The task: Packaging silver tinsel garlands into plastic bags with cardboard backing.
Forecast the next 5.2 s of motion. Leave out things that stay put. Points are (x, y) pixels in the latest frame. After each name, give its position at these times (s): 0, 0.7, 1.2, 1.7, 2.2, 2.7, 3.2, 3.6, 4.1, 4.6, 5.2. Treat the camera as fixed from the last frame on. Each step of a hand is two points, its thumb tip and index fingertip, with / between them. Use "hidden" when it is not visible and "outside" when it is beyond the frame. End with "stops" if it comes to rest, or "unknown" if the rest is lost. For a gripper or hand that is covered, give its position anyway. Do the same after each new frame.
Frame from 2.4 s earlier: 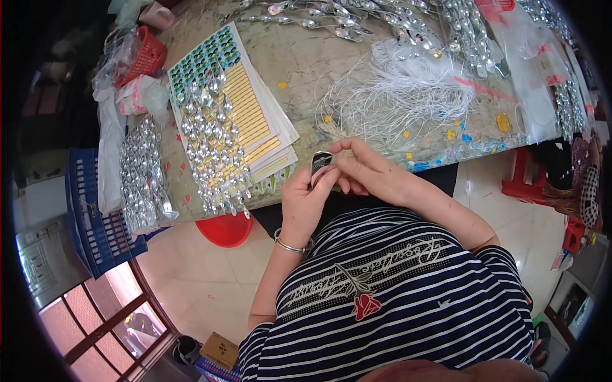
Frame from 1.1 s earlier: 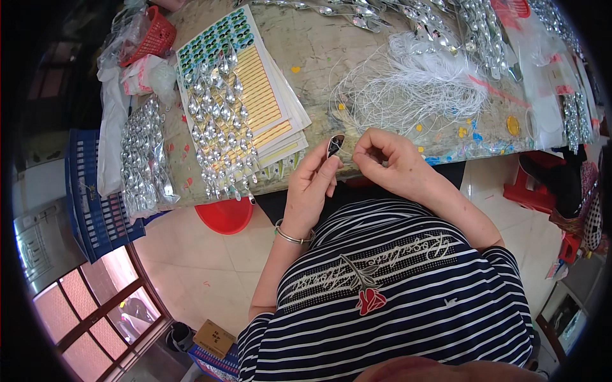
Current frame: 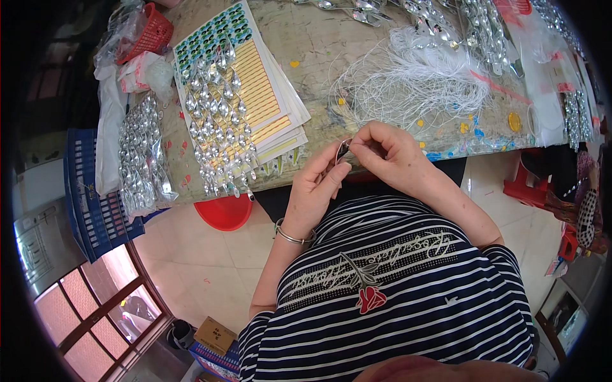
silver spiral tinsel strand: (341, 153) (351, 170) (275, 227) (270, 226) (272, 224) (274, 221) (276, 217) (273, 221) (271, 219) (273, 217) (279, 213)
thin white string: (349, 144) (356, 163) (356, 167) (369, 146) (348, 157) (351, 158) (355, 148) (355, 158) (357, 157) (357, 149) (365, 156)
left hand: (346, 167)/(343, 141) (353, 183)/(357, 163) (346, 177)/(352, 172) (333, 171)/(338, 164) (336, 167)/(341, 167) (340, 161)/(348, 157) (349, 158)/(357, 152) (356, 166)/(364, 163) (355, 166)/(359, 160) (348, 164)/(352, 157) (354, 168)/(358, 163)
right hand: (354, 152)/(358, 151) (355, 156)/(355, 156) (365, 165)/(362, 159) (403, 109)/(403, 116) (361, 145)/(363, 142) (359, 154)/(363, 147) (362, 142)/(360, 143) (358, 152)/(356, 151) (361, 157)/(361, 155) (377, 133)/(365, 143) (380, 147)/(365, 148)

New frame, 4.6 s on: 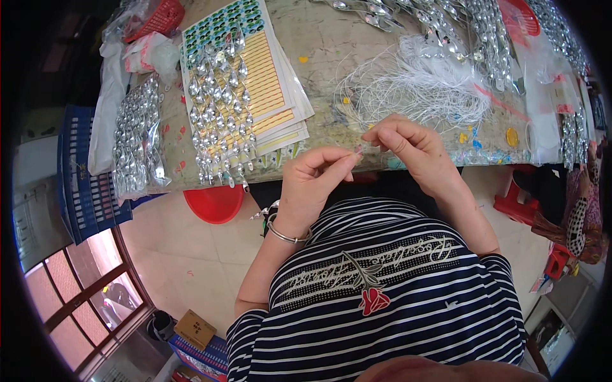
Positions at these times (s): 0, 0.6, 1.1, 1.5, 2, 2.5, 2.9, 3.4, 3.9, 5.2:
thin white string: (361, 148) (368, 155) (366, 161) (365, 158) (365, 161) (366, 154) (366, 151) (345, 148) (353, 154) (347, 151)
right hand: (382, 134)/(369, 142) (384, 148)/(368, 148) (374, 160)/(366, 157) (375, 156)/(367, 154) (374, 170)/(362, 151) (380, 148)/(383, 147) (386, 143)/(382, 150) (358, 168)/(357, 160) (363, 151)/(365, 146) (360, 159)/(359, 151)

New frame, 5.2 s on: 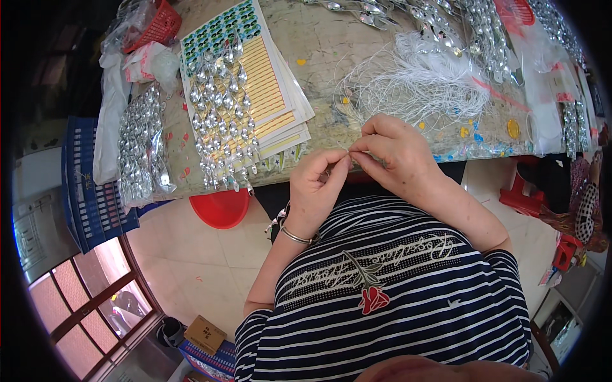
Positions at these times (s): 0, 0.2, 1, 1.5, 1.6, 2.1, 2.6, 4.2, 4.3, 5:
silver spiral tinsel strand: (279, 218) (279, 218) (276, 220) (274, 220) (275, 220) (275, 217) (274, 218) (264, 100) (264, 100) (263, 92)
silver spiral tinsel strand: (243, 115) (243, 115) (243, 115) (243, 115) (243, 115) (243, 115) (243, 115) (243, 115) (243, 115) (263, 118)
thin white string: (348, 151) (348, 153) (346, 155) (348, 154) (349, 155) (355, 153) (371, 144) hidden hidden hidden
left hand: (346, 162)/(346, 159) (345, 162)/(345, 159) (342, 162)/(345, 160) (344, 162)/(346, 158) (346, 163)/(348, 158) (349, 162)/(353, 160) (351, 174)/(356, 173) (280, 131)/(263, 115) (282, 133)/(263, 117) (283, 218)/(283, 210)
right hand: (361, 158)/(360, 150) (360, 157)/(360, 151) (354, 161)/(352, 156) (357, 155)/(354, 153) (359, 157)/(356, 154) (362, 143)/(359, 150) (400, 77)/(399, 86) (271, 102)/(253, 100) (270, 102)/(253, 100) (268, 107)/(243, 110)

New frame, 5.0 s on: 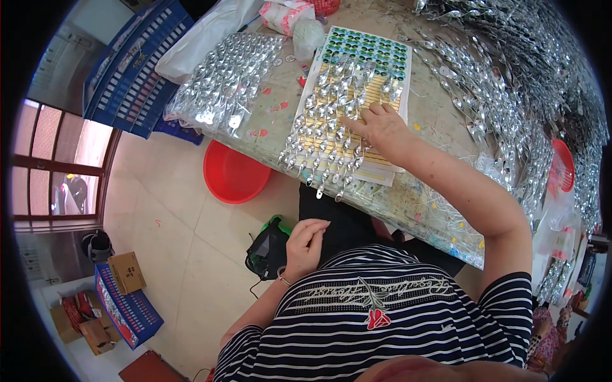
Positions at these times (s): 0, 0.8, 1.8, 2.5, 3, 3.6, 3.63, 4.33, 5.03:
silver spiral tinsel strand: (377, 124) (373, 132) (377, 134) (384, 140) (379, 144) (375, 140) (374, 139) (364, 137) (364, 137)
silver spiral tinsel strand: (363, 143) (361, 154) (368, 147) (375, 143) (370, 146) (356, 151) (356, 150) (344, 144) (345, 135)
silver spiral tinsel strand: (341, 132) (351, 150) (347, 133) (347, 133) (347, 133) (347, 147) (346, 146) (332, 138) (334, 131)
right hand: (371, 138)/(351, 124) (367, 144)/(342, 134) (384, 144)/(372, 130) (390, 153)/(381, 134) (382, 156)/(368, 139) (366, 149)/(350, 138) (367, 149)/(350, 139) (359, 141)/(329, 124) (358, 142)/(334, 125)

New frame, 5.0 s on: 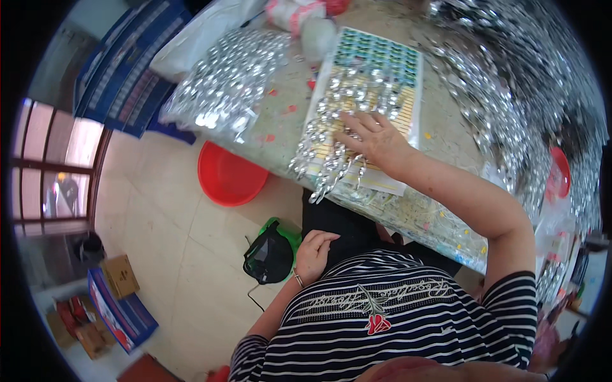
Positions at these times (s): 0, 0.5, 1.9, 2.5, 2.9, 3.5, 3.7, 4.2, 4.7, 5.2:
silver spiral tinsel strand: hidden hidden (533, 210) (409, 209) (399, 210) (440, 195) (435, 198) (432, 193) (432, 197) (401, 182)
silver spiral tinsel strand: (354, 143) (370, 147) stops
thin white string: hidden hidden hidden hidden (429, 176) (453, 202) (448, 211) (453, 211) (452, 210) (456, 196)
left hand: (328, 241)/(336, 236) (321, 239)/(330, 235) (419, 202)/(424, 182) (407, 217)/(408, 216) (397, 219)/(396, 221) (445, 203)/(453, 173) (438, 215)/(441, 203) (441, 207)/(442, 183) (442, 214)/(440, 207) (414, 198)/(409, 198)
right hand: (364, 149)/(340, 132) (416, 171)/(414, 141) (564, 213)/(559, 205) (444, 162)/(446, 162) (430, 162)/(435, 161) (457, 204)/(452, 208) (455, 215)/(451, 217) (462, 213)/(458, 215) (463, 213)/(458, 215) (499, 189)/(496, 186)

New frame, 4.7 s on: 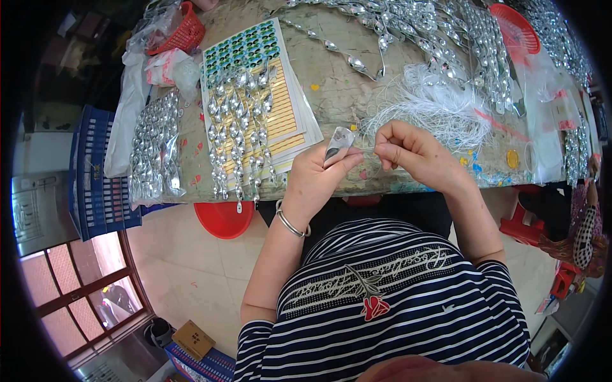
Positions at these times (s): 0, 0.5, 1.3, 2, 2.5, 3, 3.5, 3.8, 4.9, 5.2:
silver spiral tinsel strand: (337, 149) (298, 153) (323, 156) (331, 148) (333, 152) (338, 157) (338, 163) (341, 171) (274, 231) (276, 237)
thin white string: (367, 150) (374, 129) (348, 146) (347, 142) (347, 146) (345, 148) (343, 151) (347, 158) (346, 182) (342, 185)
left hand: (357, 160)/(356, 153) (321, 160)/(320, 162) (333, 167)/(336, 159) (335, 167)/(331, 141) (337, 170)/(333, 147) (343, 177)/(340, 153) (345, 182)/(341, 152) (346, 183)/(344, 158) (349, 193)/(349, 180) (343, 191)/(350, 187)
right hand: (378, 148)/(378, 152) (434, 90)/(430, 88) (369, 143)/(364, 144) (367, 146)/(366, 144) (362, 149)/(364, 148) (355, 154)/(357, 153) (352, 162)/(355, 152) (348, 163)/(352, 144) (341, 176)/(341, 176) (344, 184)/(344, 179)

